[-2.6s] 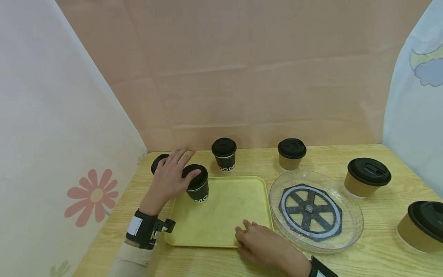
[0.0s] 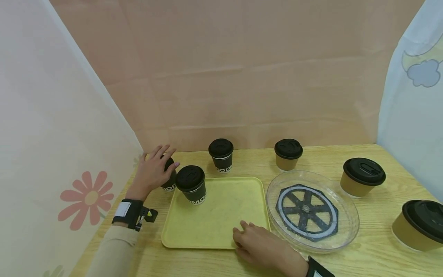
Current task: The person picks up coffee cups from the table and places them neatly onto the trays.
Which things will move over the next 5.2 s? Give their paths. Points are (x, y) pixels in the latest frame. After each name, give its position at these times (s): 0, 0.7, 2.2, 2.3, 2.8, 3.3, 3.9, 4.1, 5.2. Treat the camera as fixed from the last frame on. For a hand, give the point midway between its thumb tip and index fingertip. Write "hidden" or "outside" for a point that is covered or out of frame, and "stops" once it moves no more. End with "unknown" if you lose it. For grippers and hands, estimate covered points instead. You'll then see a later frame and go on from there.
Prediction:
black paper coffee cup with black lid: (163, 172) (163, 172) (164, 172) (164, 172) (162, 172) (161, 169) (160, 165) (159, 164) (157, 157)
left hand: (178, 157) (178, 161) (176, 162) (176, 162) (173, 161) (172, 158) (170, 155) (170, 154) (165, 147)

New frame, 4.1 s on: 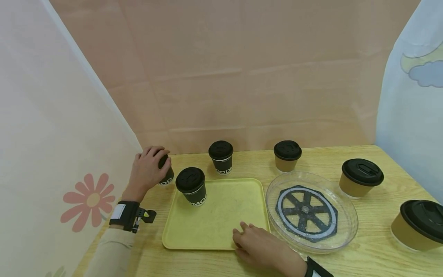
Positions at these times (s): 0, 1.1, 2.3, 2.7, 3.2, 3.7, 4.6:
black paper coffee cup with black lid: (160, 165) (157, 159) (160, 154) (164, 154) (168, 154) (174, 156) (183, 163)
left hand: (170, 156) (166, 149) (169, 144) (173, 144) (177, 145) (183, 147) (195, 155)

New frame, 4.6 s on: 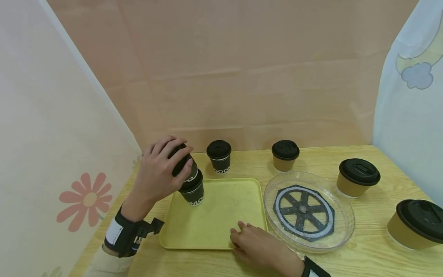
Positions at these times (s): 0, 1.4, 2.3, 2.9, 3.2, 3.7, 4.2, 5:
black paper coffee cup with black lid: (181, 162) (189, 171) (193, 177) (197, 181) (199, 184) (201, 188) (203, 192) (205, 197)
left hand: (193, 155) (205, 167) (210, 175) (214, 179) (216, 181) (219, 186) (221, 190) (224, 195)

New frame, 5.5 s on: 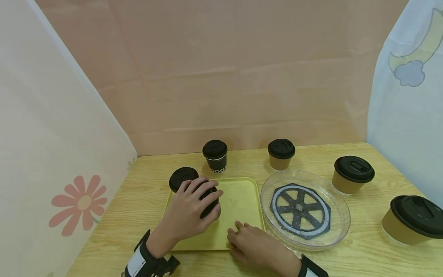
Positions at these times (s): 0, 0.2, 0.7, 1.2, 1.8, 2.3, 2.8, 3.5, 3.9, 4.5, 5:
black paper coffee cup with black lid: (204, 202) (205, 204) (207, 208) (208, 210) (209, 212) stops
left hand: (223, 201) (225, 203) (228, 209) (228, 212) (230, 214) (231, 213) (232, 211) stops

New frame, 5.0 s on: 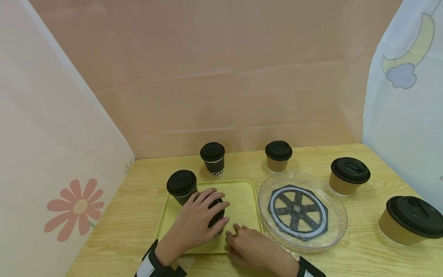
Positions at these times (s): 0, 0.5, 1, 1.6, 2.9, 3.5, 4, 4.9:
left hand: (233, 215) (233, 215) (233, 216) (225, 216) (194, 220) (186, 224) (184, 226) (181, 230)

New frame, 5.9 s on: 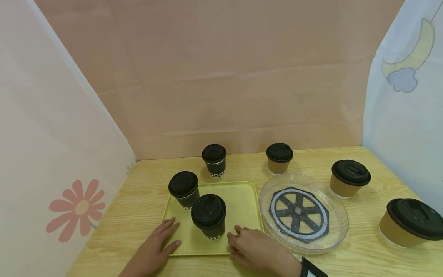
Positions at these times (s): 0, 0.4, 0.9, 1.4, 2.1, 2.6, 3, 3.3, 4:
right hand: (236, 258) (236, 257) (235, 256) (237, 242) (240, 215) (240, 204) (240, 194) (239, 192) (236, 182)

